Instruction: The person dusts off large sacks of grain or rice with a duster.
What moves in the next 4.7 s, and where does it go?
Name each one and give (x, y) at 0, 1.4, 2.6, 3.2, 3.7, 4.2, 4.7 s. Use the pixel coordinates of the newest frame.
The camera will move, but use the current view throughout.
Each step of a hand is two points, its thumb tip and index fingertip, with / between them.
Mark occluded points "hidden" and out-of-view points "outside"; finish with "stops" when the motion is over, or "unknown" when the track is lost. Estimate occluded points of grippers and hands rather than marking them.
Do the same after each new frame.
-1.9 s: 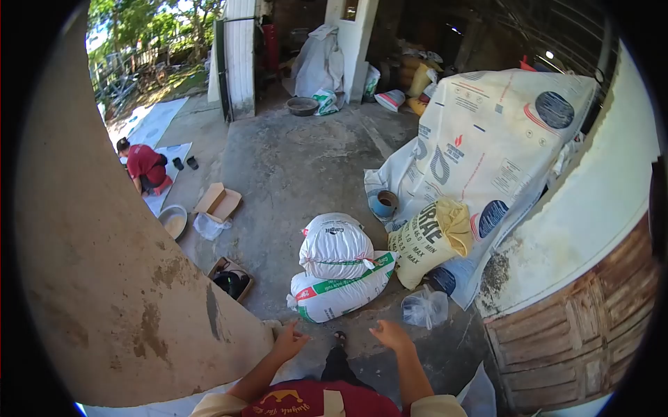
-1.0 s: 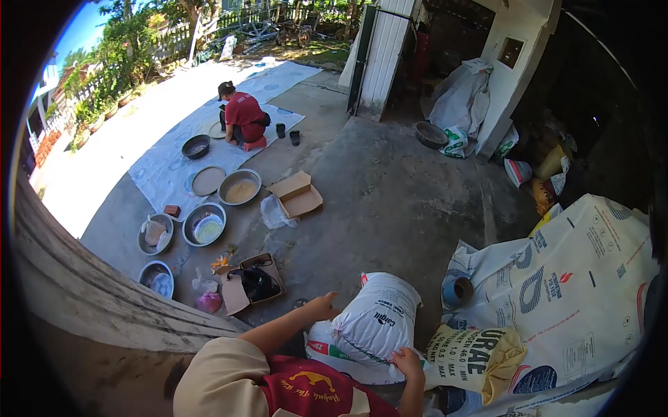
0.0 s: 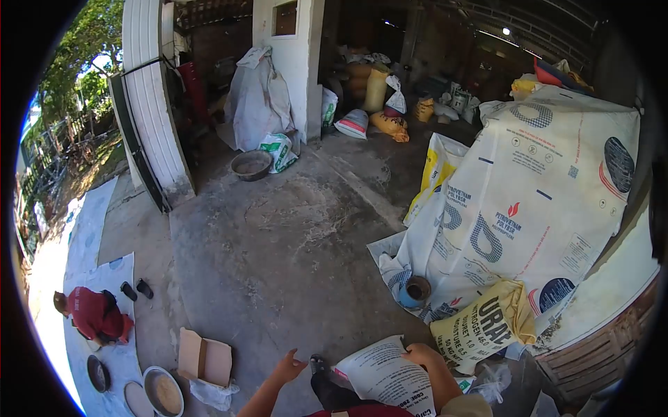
white printed feed sack: (388, 377) (404, 198) (455, 163) stops
pink, yellow and green duster: hidden hidden (485, 102) (493, 109) (499, 110) (504, 111) (502, 115)
left hand: (306, 364)/(293, 350) (377, 138)/(374, 136) (425, 118)/(425, 119) (426, 124)/(424, 125) (457, 120)/(460, 121) (480, 123)/(482, 127) (506, 123)/(509, 124)
right hand: (401, 356)/(409, 351) (412, 145)/(416, 150) (466, 116)/(468, 117) (487, 122)/(493, 123) stops

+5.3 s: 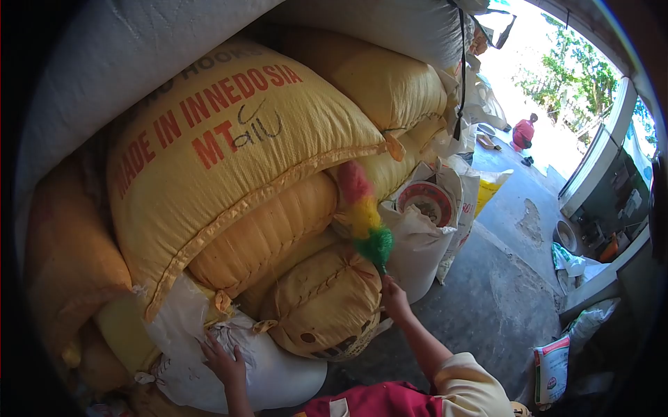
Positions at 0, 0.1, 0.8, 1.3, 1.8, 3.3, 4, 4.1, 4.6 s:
pink, yellow and green duster: (367, 225) (377, 235) (360, 347) (374, 336) (348, 323) (362, 333) (377, 343) (372, 347) (409, 333)
left hand: (237, 352)/(206, 333) (239, 357)/(208, 338) (273, 388)/(235, 353) (270, 386)/(237, 353) stops
right hand: (384, 285)/(383, 284) (390, 292)/(389, 291) (385, 383)/(387, 381) (395, 373)/(396, 371) (385, 361)/(385, 357) (386, 367)/(388, 368) (403, 377)/(404, 376) (401, 380)/(402, 380) (411, 379)/(409, 380)

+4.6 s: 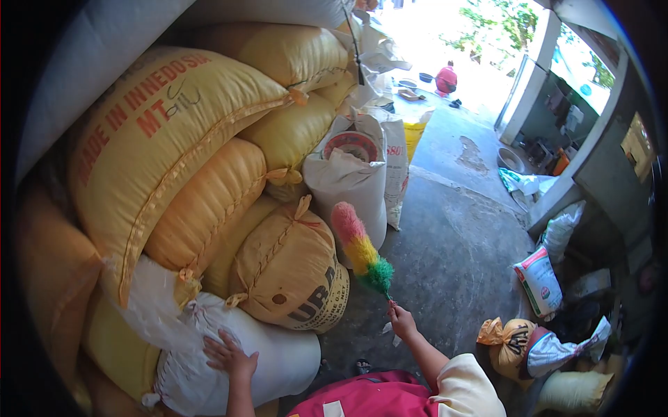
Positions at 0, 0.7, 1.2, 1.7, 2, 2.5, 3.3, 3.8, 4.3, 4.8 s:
pink, yellow and green duster: (365, 257) (395, 238) (407, 219) (441, 242) (480, 288) (529, 365) (574, 387) (590, 388) (600, 380) (614, 358)
left hand: (257, 356)/(216, 333) (265, 334)/(224, 321) (346, 293)/(316, 285) (345, 293)/(336, 281) (355, 299)/(350, 294) (421, 328)/(415, 322) (561, 330)/(561, 326) (610, 342)/(614, 337) (613, 356)/(617, 348) (613, 348)/(614, 341)
right hand: (390, 309)/(390, 312) (418, 283)/(418, 288) (419, 244)/(418, 250) (446, 282)/(444, 289) (471, 329)/(466, 333) (506, 393)/(500, 395) (558, 405)/(556, 405) (578, 402)/(574, 403) (590, 396)/(587, 397) (606, 373)/(606, 372)

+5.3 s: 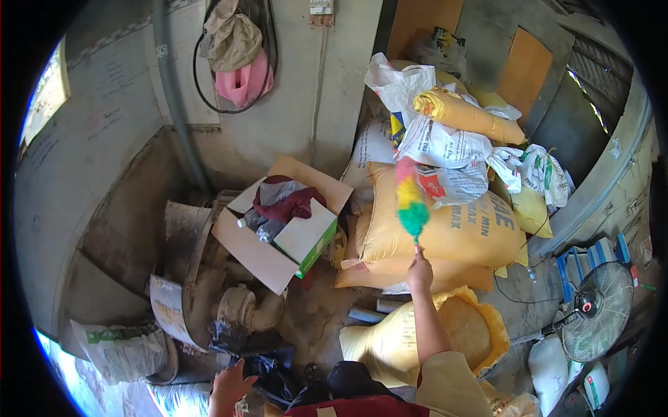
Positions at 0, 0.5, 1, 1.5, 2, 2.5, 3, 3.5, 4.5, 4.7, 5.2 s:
pink, yellow and green duster: (410, 200) (410, 196) (413, 191) (381, 211) (366, 229) (470, 216) (507, 213) (506, 212) (506, 221) (492, 203) (490, 212)
left hand: (255, 379)/(238, 360) (286, 310)/(276, 297) (309, 251)/(309, 233) (306, 250)/(307, 232) unknown
right hand: (416, 258)/(418, 248) (407, 250)/(408, 240) (415, 240)/(419, 230) (401, 258)/(400, 246) (398, 268)/(398, 261) (449, 254)/(453, 252) (501, 248)/(499, 250) (509, 248)/(510, 244) (494, 254)/(498, 251) (485, 243)/(488, 241) (472, 238)/(470, 245)

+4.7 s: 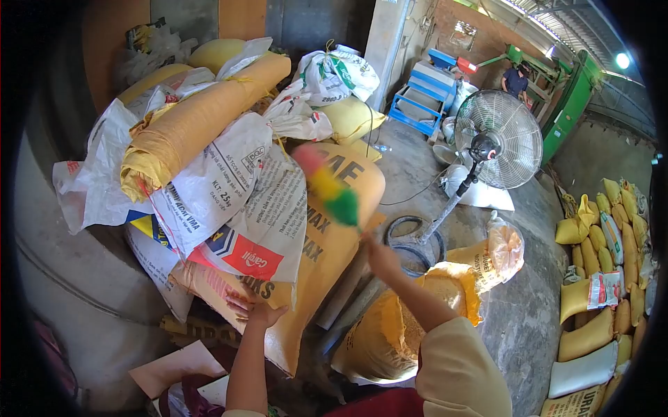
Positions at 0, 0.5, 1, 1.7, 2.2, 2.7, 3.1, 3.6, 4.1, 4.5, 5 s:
pink, yellow and green duster: (330, 190) (337, 202) (377, 223) (361, 251) (363, 252) (369, 253) (373, 238) (384, 224) (382, 208) (387, 217) (402, 197)
left hand: (287, 310)/(239, 285) (286, 310)/(244, 285) (284, 307)/(250, 291) (286, 311)/(242, 283) (286, 311)/(242, 284) (294, 310)/(268, 289) (273, 309)/(252, 293) (301, 311)/(268, 289) (299, 311)/(275, 295) (282, 307)/(252, 288) (285, 307)/(260, 288)
right hand: (371, 246)/(370, 235) (353, 257)/(354, 257) (359, 262)/(356, 274) (348, 290)/(337, 302) (342, 294)/(332, 304) (344, 300)/(334, 307) (350, 284)/(342, 290) (362, 265)/(347, 274) (362, 255)/(349, 266) (370, 252)/(359, 261) (375, 234)/(377, 232)

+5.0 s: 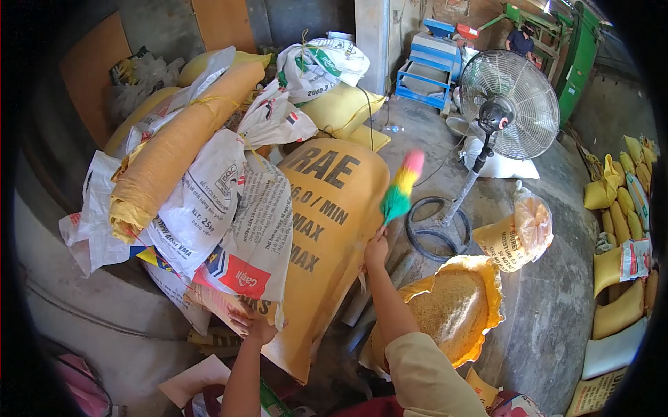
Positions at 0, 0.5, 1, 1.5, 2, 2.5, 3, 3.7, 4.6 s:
pink, yellow and green duster: (403, 188) (398, 216) (346, 248) (370, 283) (266, 321) (255, 333) (266, 314) (318, 219) (311, 157)
left hand: (286, 320)/(262, 302) (281, 326)/(245, 306) (287, 321)/(253, 300) (232, 374)/(218, 369) outside outside outside (268, 365)/(237, 344) (261, 329)/(229, 300)
right hand: (377, 233)/(380, 230) (365, 263)/(360, 263) (340, 312)/(338, 312) (364, 347)/(363, 342) (317, 370)/(321, 369) (312, 372)/(321, 372) (326, 360)/(331, 361) (345, 294)/(350, 288) (356, 178)/(364, 180)

